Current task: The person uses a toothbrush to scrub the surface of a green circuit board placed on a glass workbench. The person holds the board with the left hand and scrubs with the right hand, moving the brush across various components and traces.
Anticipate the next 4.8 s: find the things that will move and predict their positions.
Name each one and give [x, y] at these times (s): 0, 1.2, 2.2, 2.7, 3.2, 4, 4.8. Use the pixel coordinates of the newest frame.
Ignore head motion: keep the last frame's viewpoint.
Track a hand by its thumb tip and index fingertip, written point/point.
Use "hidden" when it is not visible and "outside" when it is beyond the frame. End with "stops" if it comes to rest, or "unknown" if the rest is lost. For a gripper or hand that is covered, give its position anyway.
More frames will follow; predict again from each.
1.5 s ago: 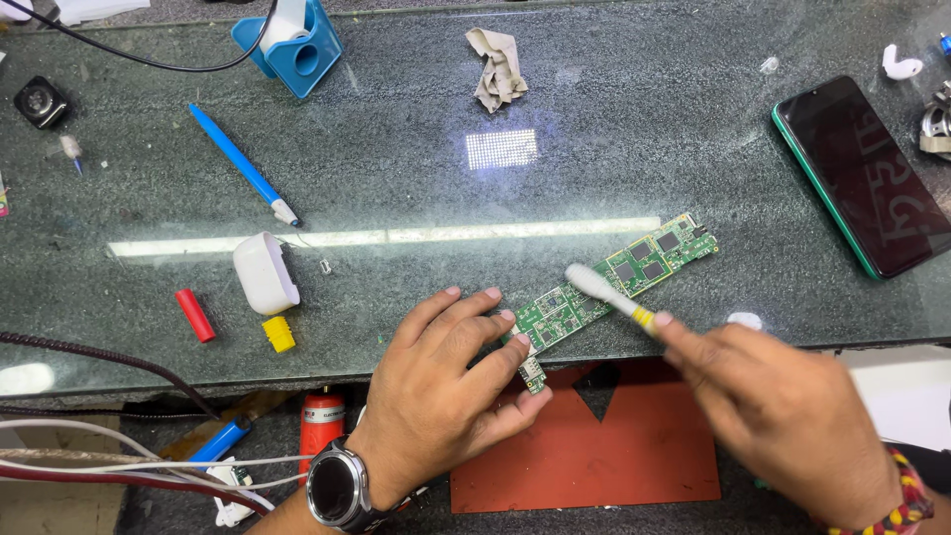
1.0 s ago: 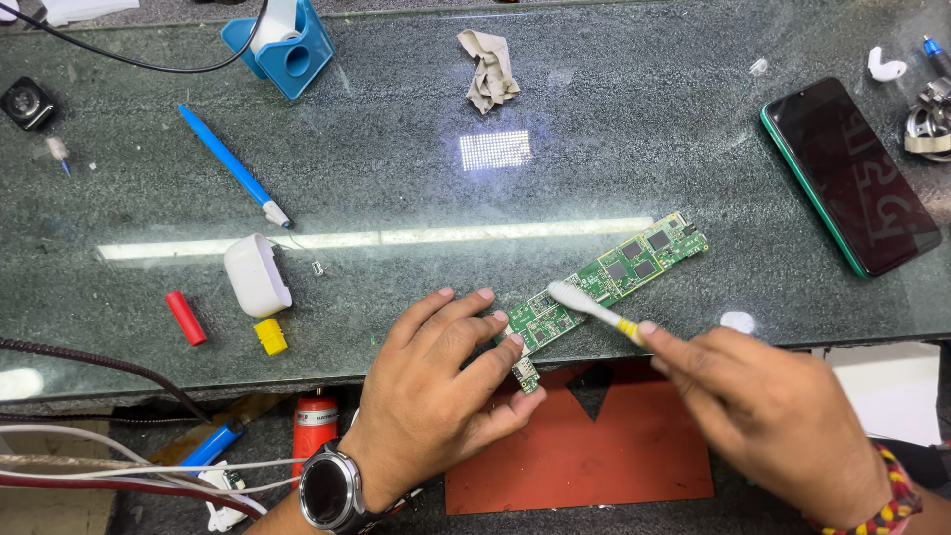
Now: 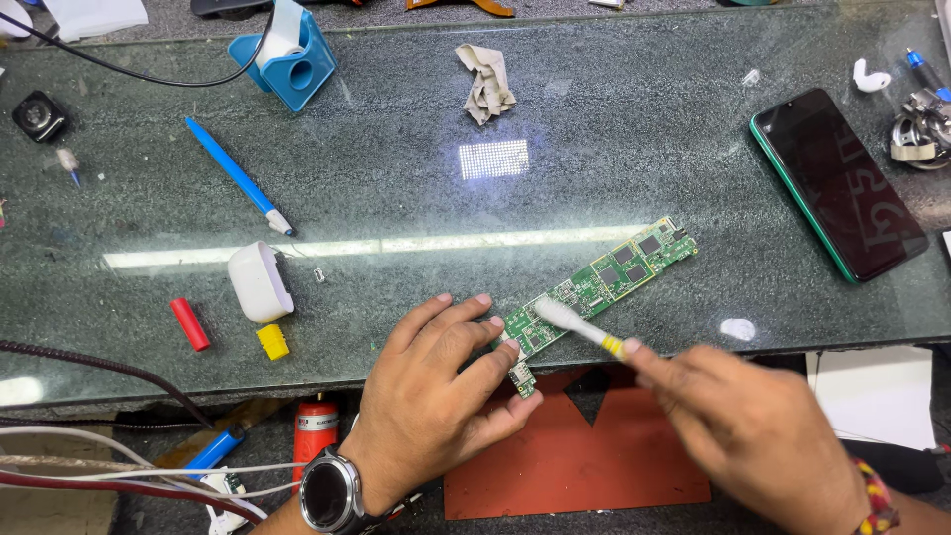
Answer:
right hand: [665, 393]/[633, 342] [664, 402]/[627, 353] [651, 400]/[622, 348] [656, 403]/[620, 354] [653, 398]/[619, 347] [655, 392]/[628, 344] [645, 392]/[618, 341]

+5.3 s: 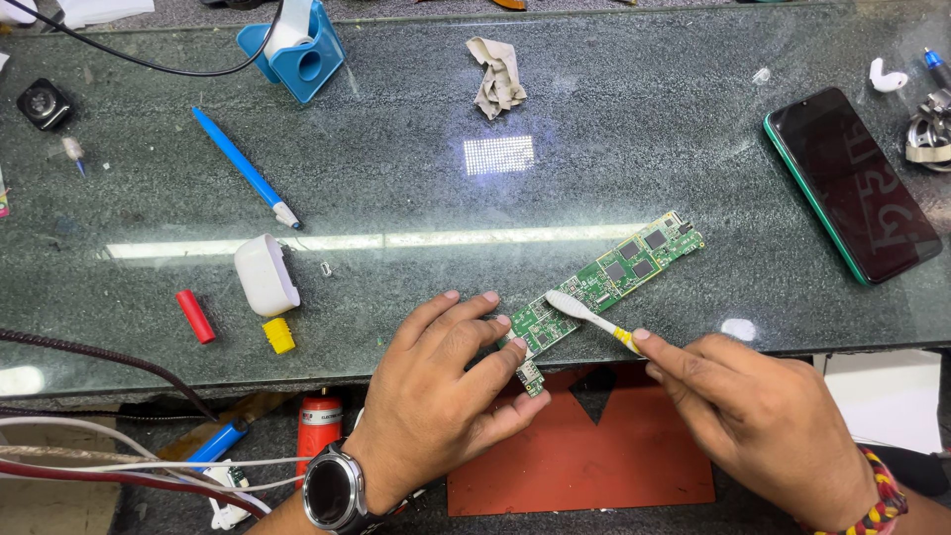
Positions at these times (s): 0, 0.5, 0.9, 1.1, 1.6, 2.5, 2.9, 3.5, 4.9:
white and yellow toothbrush: [623, 336] [618, 341] [620, 343] [612, 358] [611, 352] [621, 337] [611, 357] stops
right hand: [659, 384]/[634, 330] [648, 388]/[626, 332] [659, 393]/[630, 342] [660, 401]/[629, 350] [650, 396]/[621, 343] [662, 391]/[630, 337] [654, 400]/[622, 351] [653, 398]/[623, 346] [657, 398]/[630, 347]

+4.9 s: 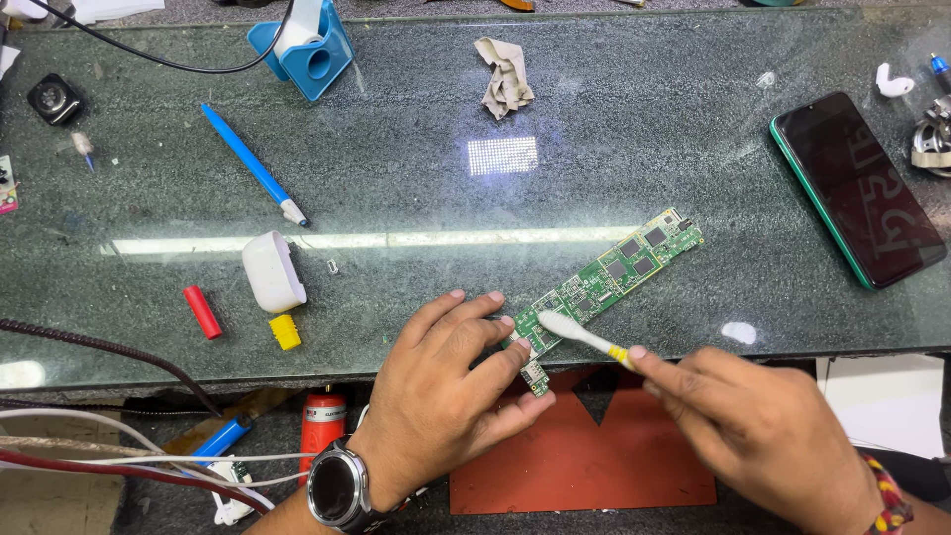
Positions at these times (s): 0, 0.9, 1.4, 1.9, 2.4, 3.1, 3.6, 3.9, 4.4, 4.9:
white and yellow toothbrush: [618, 352] [621, 351] [620, 351] [628, 339] [632, 333] [617, 354] [626, 341] [625, 342] [628, 338] [612, 361]

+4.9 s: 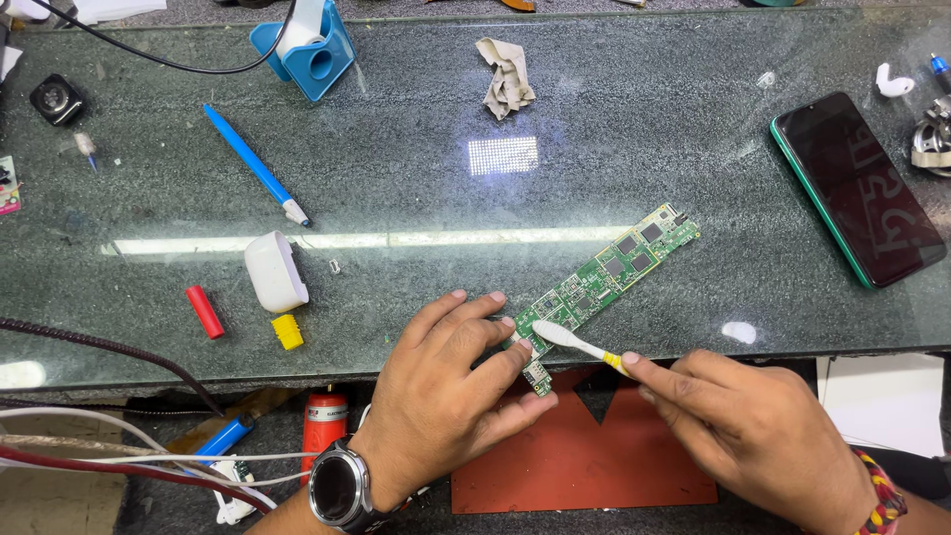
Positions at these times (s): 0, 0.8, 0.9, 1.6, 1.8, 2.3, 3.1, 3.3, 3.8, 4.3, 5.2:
white and yellow toothbrush: [612, 360] [633, 330] [616, 358] [630, 340] [615, 361] [627, 340] [635, 335] [645, 321] [668, 298] [658, 314] [672, 305]
right hand: [659, 400]/[629, 353] [667, 387]/[644, 332] [666, 405]/[626, 352] [669, 388]/[642, 338] [670, 402]/[637, 354] [668, 391]/[639, 341] [672, 385]/[649, 334] [680, 370]/[659, 315] [691, 353]/[677, 302] [693, 363]/[678, 315] [708, 359]/[689, 310]

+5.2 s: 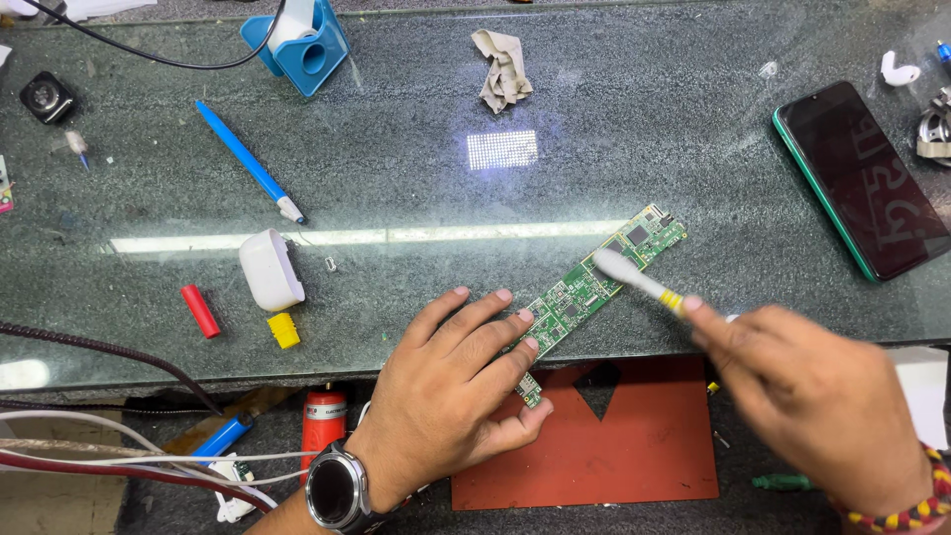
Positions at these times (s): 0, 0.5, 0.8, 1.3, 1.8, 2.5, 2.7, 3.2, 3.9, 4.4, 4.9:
white and yellow toothbrush: [670, 300] [666, 305] [672, 298] [665, 302] [690, 284] [688, 287] [697, 278] [704, 277] [682, 281] [656, 309] [652, 323]
right hand: [707, 355]/[687, 305] [700, 353]/[685, 303] [706, 346]/[691, 300] [699, 348]/[685, 300] [715, 339]/[704, 293] [718, 335]/[708, 286] [722, 333]/[710, 286] [730, 326]/[722, 280] [707, 332]/[698, 291] [688, 372]/[665, 318] [695, 383]/[671, 329]

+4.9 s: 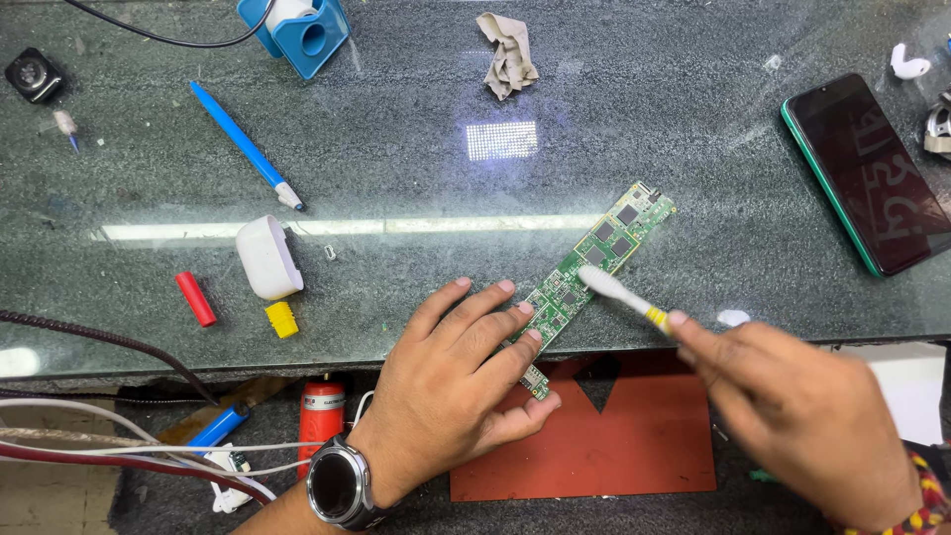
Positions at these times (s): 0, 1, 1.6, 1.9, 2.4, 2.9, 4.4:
white and yellow toothbrush: [655, 315] [643, 319] [614, 361] [620, 352] [605, 388] [630, 402] [676, 274]
green circuit board: [581, 276] [578, 271] [584, 270] [585, 269] [609, 304] [570, 347] [553, 257]
left hand: [548, 398]/[529, 340] [554, 407]/[533, 337] [535, 385]/[539, 354] [534, 379]/[542, 355] [552, 427]/[570, 406] [560, 406]/[576, 367] [536, 367]/[527, 307]
right hand: [698, 375]/[675, 321] [686, 373]/[660, 321] [672, 403]/[635, 348] [668, 394]/[637, 343] [617, 453]/[612, 365] [673, 438]/[634, 424] [692, 327]/[686, 272]

